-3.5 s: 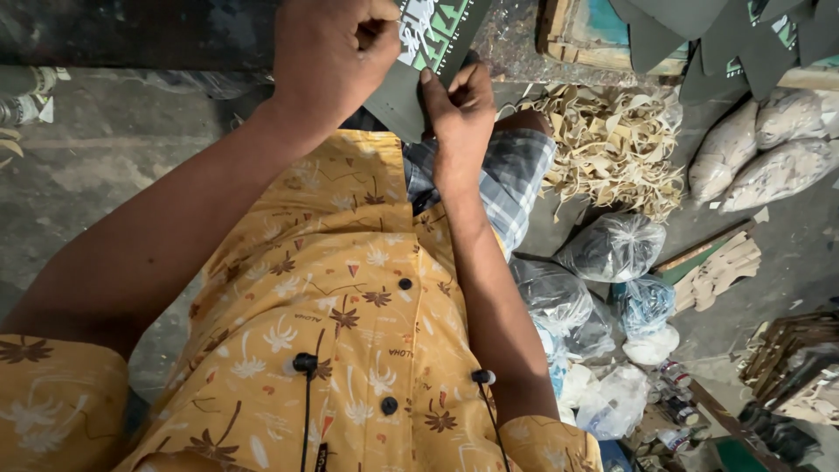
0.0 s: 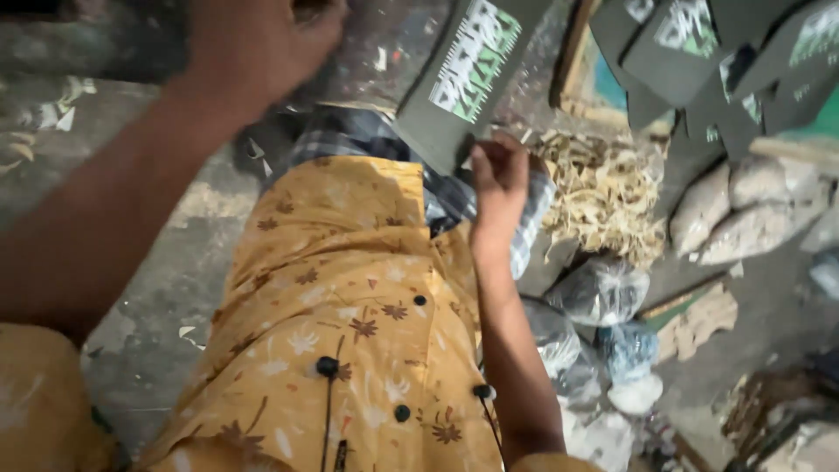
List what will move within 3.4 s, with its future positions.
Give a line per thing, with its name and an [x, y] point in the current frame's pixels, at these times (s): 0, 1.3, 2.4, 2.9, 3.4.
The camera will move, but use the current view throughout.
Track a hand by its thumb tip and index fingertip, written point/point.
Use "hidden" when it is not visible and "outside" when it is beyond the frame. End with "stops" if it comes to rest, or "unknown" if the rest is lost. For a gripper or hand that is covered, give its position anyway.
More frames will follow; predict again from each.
dark green panel with white and green printed logo: [475, 60] [478, 74] [481, 70] [476, 73] [477, 80]
right hand: [480, 157]/[493, 142] [468, 120]/[503, 91] [474, 127]/[511, 99] [474, 136]/[510, 94] [472, 139]/[508, 99]

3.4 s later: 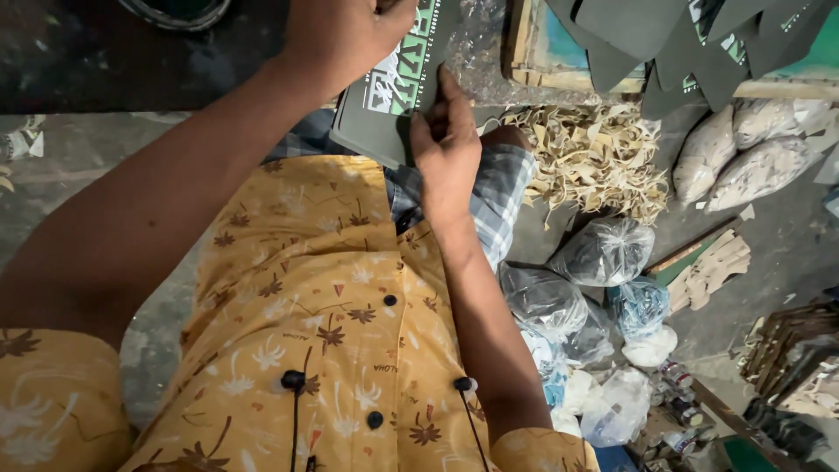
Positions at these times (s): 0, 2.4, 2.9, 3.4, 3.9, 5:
dark green panel with white and green printed logo: [409, 56] [399, 37] [388, 35] [382, 36] [381, 40] [378, 42]
right hand: [417, 121]/[446, 71] [409, 124]/[436, 96] [396, 102]/[419, 113] [386, 100]/[414, 116] stops

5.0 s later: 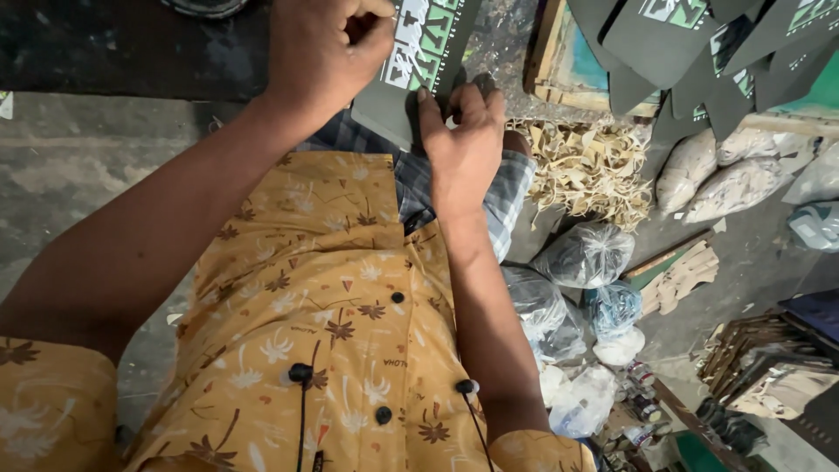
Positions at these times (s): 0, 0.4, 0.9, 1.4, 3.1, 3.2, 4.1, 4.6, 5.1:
right hand: [423, 96]/[449, 111] [421, 96]/[446, 115] [422, 99]/[446, 115] [422, 96]/[448, 111] [428, 105]/[452, 120] [428, 107]/[452, 126] [440, 97]/[451, 109] stops

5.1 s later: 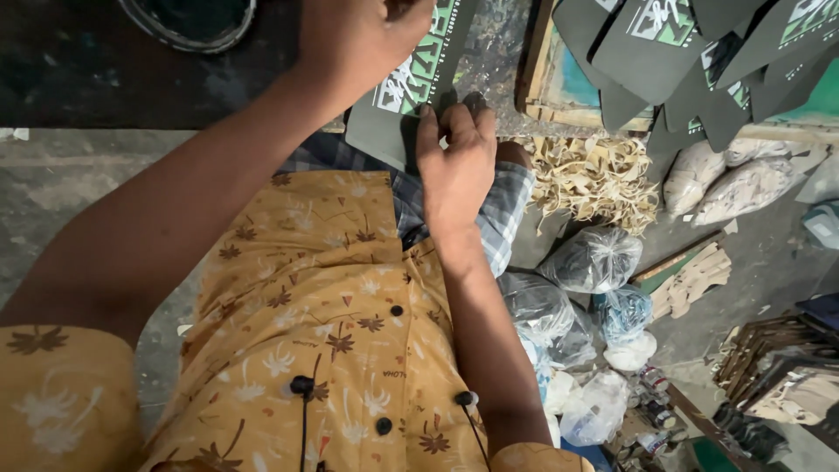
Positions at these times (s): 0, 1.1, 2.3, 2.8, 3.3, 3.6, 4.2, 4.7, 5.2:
left hand: outside/[392, 30] outside/[397, 19] [176, 2]/[162, 1] [254, 47]/[251, 47] [367, 76]/[354, 75] stops

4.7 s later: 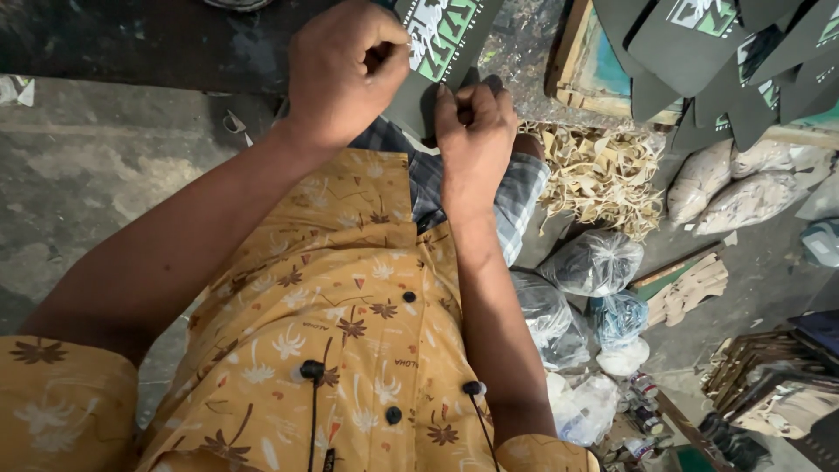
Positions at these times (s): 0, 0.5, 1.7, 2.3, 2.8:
left hand: [407, 40]/[394, 45] [404, 40]/[394, 41] [397, 30]/[393, 31] stops

